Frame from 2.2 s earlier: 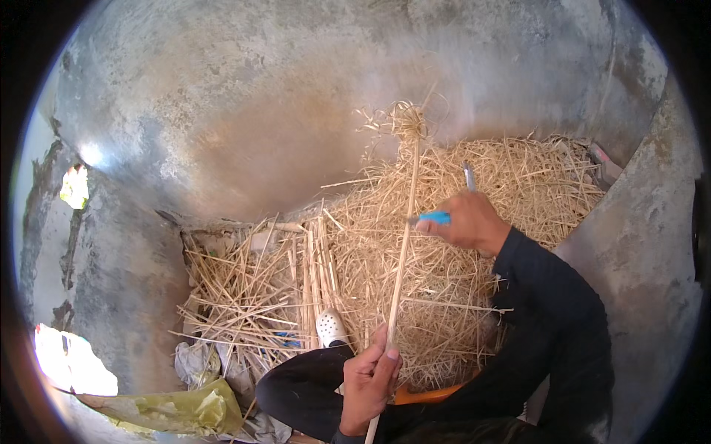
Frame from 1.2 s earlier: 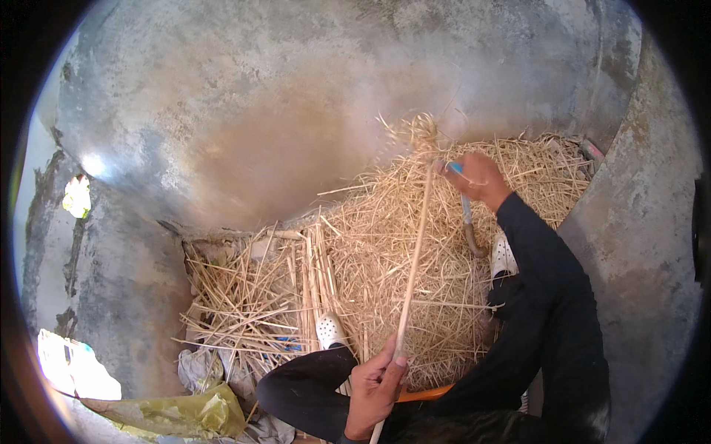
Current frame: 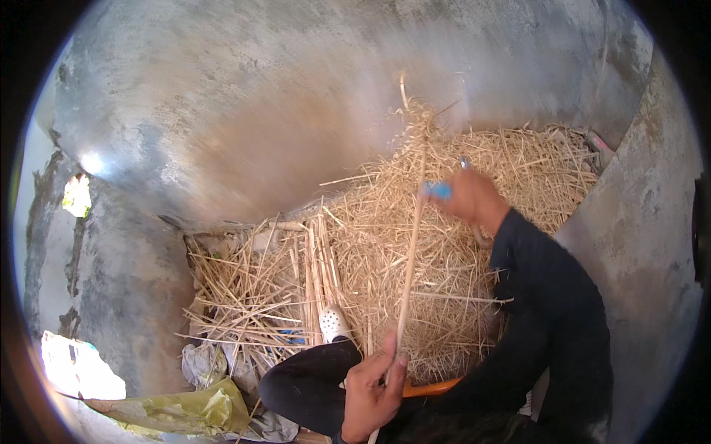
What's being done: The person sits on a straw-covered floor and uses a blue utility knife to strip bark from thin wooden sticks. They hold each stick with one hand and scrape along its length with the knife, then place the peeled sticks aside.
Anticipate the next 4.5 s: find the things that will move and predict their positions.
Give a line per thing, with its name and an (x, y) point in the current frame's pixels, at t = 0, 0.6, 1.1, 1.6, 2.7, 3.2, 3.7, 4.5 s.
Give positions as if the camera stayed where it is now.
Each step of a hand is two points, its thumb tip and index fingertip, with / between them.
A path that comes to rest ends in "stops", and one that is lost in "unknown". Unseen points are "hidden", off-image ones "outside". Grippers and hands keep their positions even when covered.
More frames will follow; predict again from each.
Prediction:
thin wooden stick: (408, 283) (392, 282) (393, 286) (388, 285) (382, 265) (394, 267) (401, 272) (388, 263)
blue utility knife: (439, 191) (417, 235) (419, 224) (422, 157) (422, 205) (417, 224) (426, 236) (410, 242)
left hand: (403, 360)/(393, 332) (392, 350)/(385, 325) (394, 357)/(386, 332) (391, 357)/(382, 330) (378, 312)/(389, 298) (384, 321)/(405, 315) (389, 322)/(410, 318) (377, 315)/(398, 309)
right hand: (420, 194)/(457, 208) (403, 241)/(444, 236) (402, 244)/(443, 236) (403, 163)/(439, 173) (401, 188)/(417, 217) (403, 237)/(443, 234) (410, 255)/(450, 241) (396, 263)/(438, 247)

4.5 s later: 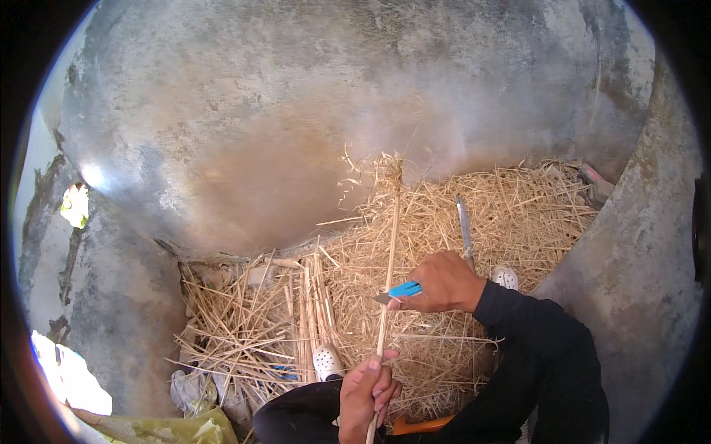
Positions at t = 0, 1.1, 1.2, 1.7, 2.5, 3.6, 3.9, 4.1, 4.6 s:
thin wooden stick: (384, 311) (386, 316) (394, 316) (403, 315) (392, 323) (406, 319) (391, 324) (399, 322) (403, 324)
blue utility knife: (407, 290) (415, 252) (426, 228) (440, 214) (417, 281) (444, 210) (421, 273) (432, 252) (429, 275)
left hand: (373, 360)/(394, 354) (386, 370)/(395, 355) (388, 371)/(397, 356) (394, 368)/(408, 357) (386, 366)/(403, 356) (404, 365)/(414, 353) (387, 357)/(404, 346) (392, 359)/(409, 348) (392, 369)/(412, 357)
right hand: (393, 310)/(434, 294) (398, 275)/(437, 270) (402, 263)/(439, 262) (416, 229)/(455, 238) (402, 303)/(443, 284) (427, 212)/(461, 230) (408, 284)/(449, 277) (414, 268)/(453, 266) (417, 286)/(456, 279)

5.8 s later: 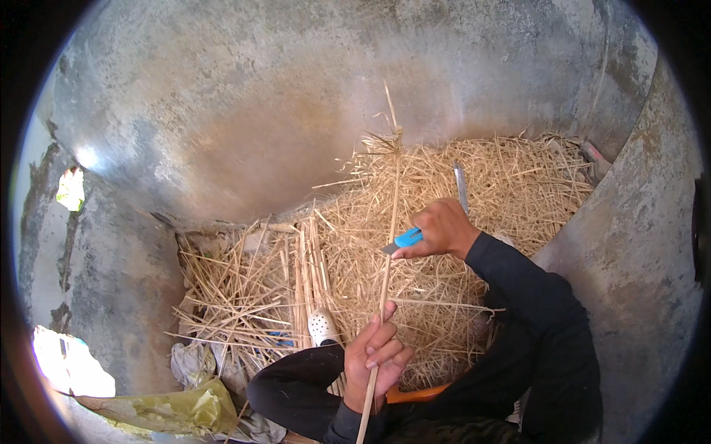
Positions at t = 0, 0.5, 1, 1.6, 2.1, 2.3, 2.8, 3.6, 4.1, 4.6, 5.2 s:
thin wooden stick: (386, 283) (369, 275) (397, 282) (421, 291) (397, 285) (408, 284) (419, 290) (409, 282) (402, 276) (397, 286) (412, 283)
blue utility knife: (410, 239) (427, 224) (436, 195) (463, 163) (425, 235) (444, 191) (463, 171) (441, 186) (440, 214) (422, 227) (448, 172)
left hand: (374, 321)/(391, 305) (357, 329)/(381, 315) (380, 336)/(402, 325) (405, 334)/(424, 326) (390, 329)/(408, 322) (396, 334)/(411, 324) (404, 336)/(418, 325) (405, 341)/(411, 321) (397, 325)/(406, 312) (392, 341)/(392, 320) (406, 337)/(406, 318)
right hand: (397, 257)/(432, 234) (413, 233)/(451, 236) (412, 217)/(449, 221) (443, 173)/(476, 182) (412, 245)/(451, 242) (420, 208)/(456, 218) (431, 177)/(464, 190) (425, 191)/(459, 198) (421, 221)/(460, 225) (407, 237)/(447, 237) (430, 176)/(462, 189)

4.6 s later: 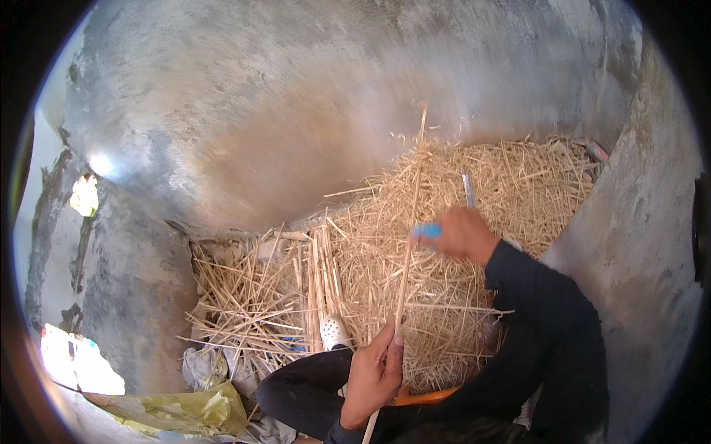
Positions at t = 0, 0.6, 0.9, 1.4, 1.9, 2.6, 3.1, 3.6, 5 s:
thin wooden stick: (403, 286) (417, 284) (388, 285) (393, 286) (422, 288) (400, 280) (398, 284) (413, 282) (400, 287)
blue utility knife: (428, 231) (453, 178) (439, 218) (419, 254) (466, 173) (429, 232) (425, 241) (451, 178) (429, 236)
left hand: (399, 339)/(399, 320) (412, 335)/(413, 318) (384, 325)/(395, 311) (386, 332)/(404, 320) (407, 338)/(425, 328) (385, 326)/(405, 312) (384, 330)/(404, 317) (394, 335)/(414, 326) (386, 335)/(407, 325)
right hand: (413, 240)/(452, 241) (435, 182)/(467, 194) (422, 228)/(464, 236) (406, 259)/(446, 252) (444, 176)/(479, 192) (416, 235)/(450, 226) (410, 259)/(445, 245) (433, 187)/(467, 198) (413, 244)/(446, 239)

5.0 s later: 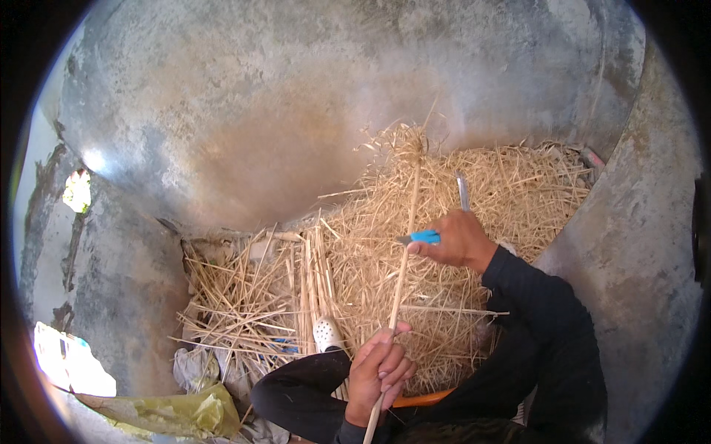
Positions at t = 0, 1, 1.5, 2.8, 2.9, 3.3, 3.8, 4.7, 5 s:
thin wooden stick: (399, 289) (399, 285) (422, 289) (395, 284) (398, 286) (415, 287) (403, 289) (395, 288) (396, 291)
blue utility knife: (427, 238) (432, 222) (463, 169) (431, 224) (422, 255) (457, 189) (424, 242) stops
left hand: (386, 336)/(406, 327) (387, 333)/(406, 324) (409, 334)/(425, 327) (396, 338)/(401, 320) (397, 336)/(400, 319) (407, 346)/(403, 328) (398, 346)/(393, 329) (390, 328)/(402, 315) (390, 335)/(405, 322)
right hand: (411, 246)/(443, 241) (414, 240)/(449, 241) (439, 177)/(473, 191) (417, 233)/(456, 239) (409, 264)/(450, 257) (431, 206)/(463, 218) (412, 252)/(449, 251) (411, 245)/(453, 247) (405, 249)/(445, 249)

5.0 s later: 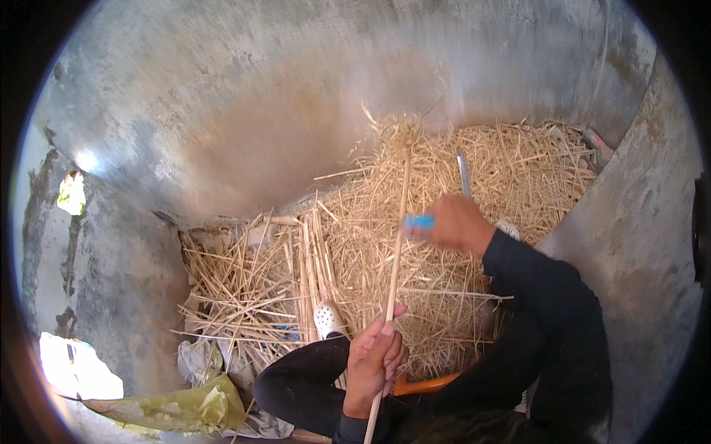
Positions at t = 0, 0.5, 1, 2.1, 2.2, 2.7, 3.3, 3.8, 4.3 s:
thin wooden stick: (394, 280) (415, 279) (306, 231) (255, 278) (254, 299) (334, 299) (363, 395) (356, 437) (362, 415)
blue utility knife: (420, 222) (452, 162) (461, 178) (354, 198) (368, 246) (399, 198) (505, 230) (529, 411) (506, 399)
left hand: (390, 328)/(405, 312) (411, 340)/(416, 322) (307, 234)/(323, 220) (197, 308)/(197, 260) (205, 336)/(198, 286) (311, 423)/(269, 408) (335, 439)/(323, 438) (328, 441)/outside (339, 427)/(329, 425)
right hand: (403, 234)/(445, 233) (431, 175)/(466, 188) (443, 180)/(474, 195) (297, 200)/(305, 213) (304, 250)/(326, 255) (338, 188)/(354, 233) (415, 210)/(344, 213) (503, 394)/(374, 393) (426, 377)/(356, 366)

